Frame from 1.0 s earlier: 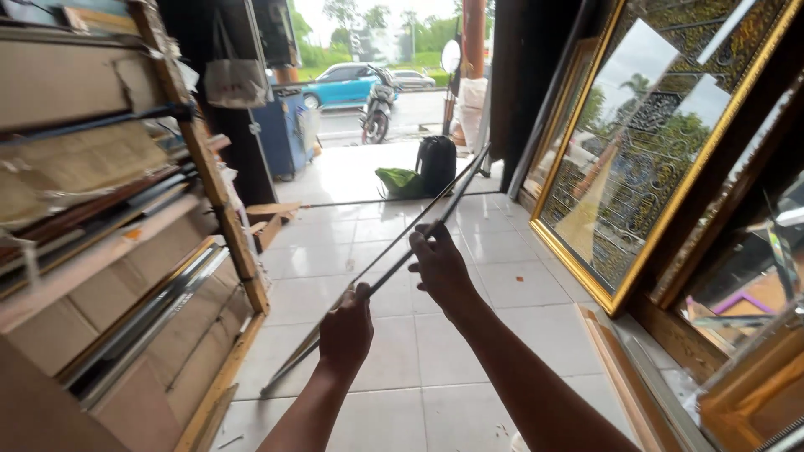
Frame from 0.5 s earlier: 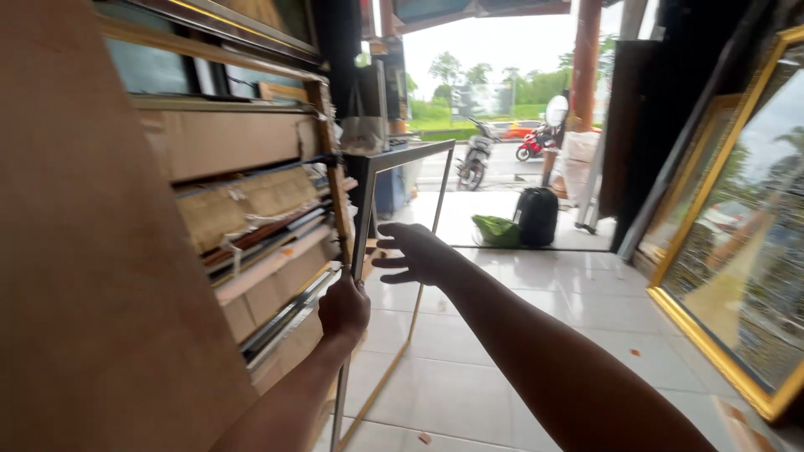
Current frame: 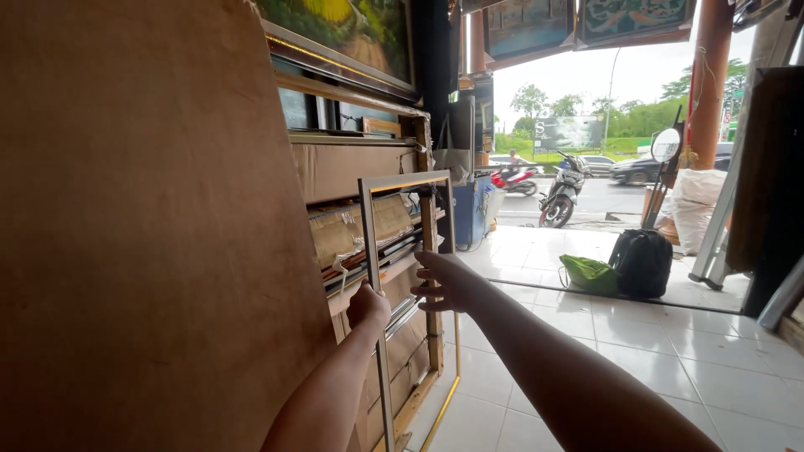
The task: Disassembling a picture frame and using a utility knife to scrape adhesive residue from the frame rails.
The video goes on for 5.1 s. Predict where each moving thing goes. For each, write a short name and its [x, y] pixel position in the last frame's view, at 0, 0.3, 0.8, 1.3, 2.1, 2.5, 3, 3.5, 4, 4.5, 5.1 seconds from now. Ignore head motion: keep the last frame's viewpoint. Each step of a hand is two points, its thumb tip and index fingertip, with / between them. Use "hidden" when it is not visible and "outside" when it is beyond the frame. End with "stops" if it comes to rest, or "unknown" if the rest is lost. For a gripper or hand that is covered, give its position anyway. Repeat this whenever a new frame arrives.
empty silver and gold picture frame: [412, 314] [405, 313] [447, 392] stops
left hand: [379, 292]/[375, 290] [371, 291]/[366, 290] [394, 275]/[365, 257] outside outside outside outside outside outside outside outside
right hand: [413, 254]/[423, 263] [412, 260]/[419, 269] [422, 257]/[432, 265] [561, 447]/[552, 445] outside outside outside outside outside outside outside

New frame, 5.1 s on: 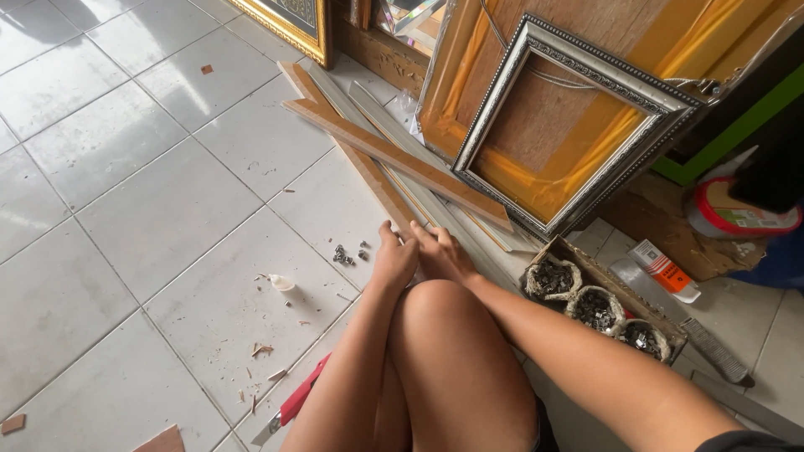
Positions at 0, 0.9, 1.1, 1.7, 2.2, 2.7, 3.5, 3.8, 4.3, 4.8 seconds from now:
plastic-wrapped gold frame rail: [373, 176] [11, 252] outside [6, 335] outside outside outside outside outside outside
left hand: [411, 240]/[388, 224] [199, 301]/[156, 269] [123, 367]/[80, 343] [163, 332]/[134, 341] [235, 356]/[197, 342] [185, 332]/[183, 333] [125, 348]/[132, 348] [133, 353]/[135, 355] [195, 343]/[194, 347] [160, 362]/[163, 354]
right hand: [424, 264]/[416, 232] [89, 287]/[117, 236] [88, 367]/[133, 344] [181, 322]/[197, 321] [201, 294]/[197, 311] [185, 309]/[194, 315] [201, 343]/[218, 342] [188, 337]/[225, 340] [193, 353]/[223, 358] [203, 350]/[224, 358]

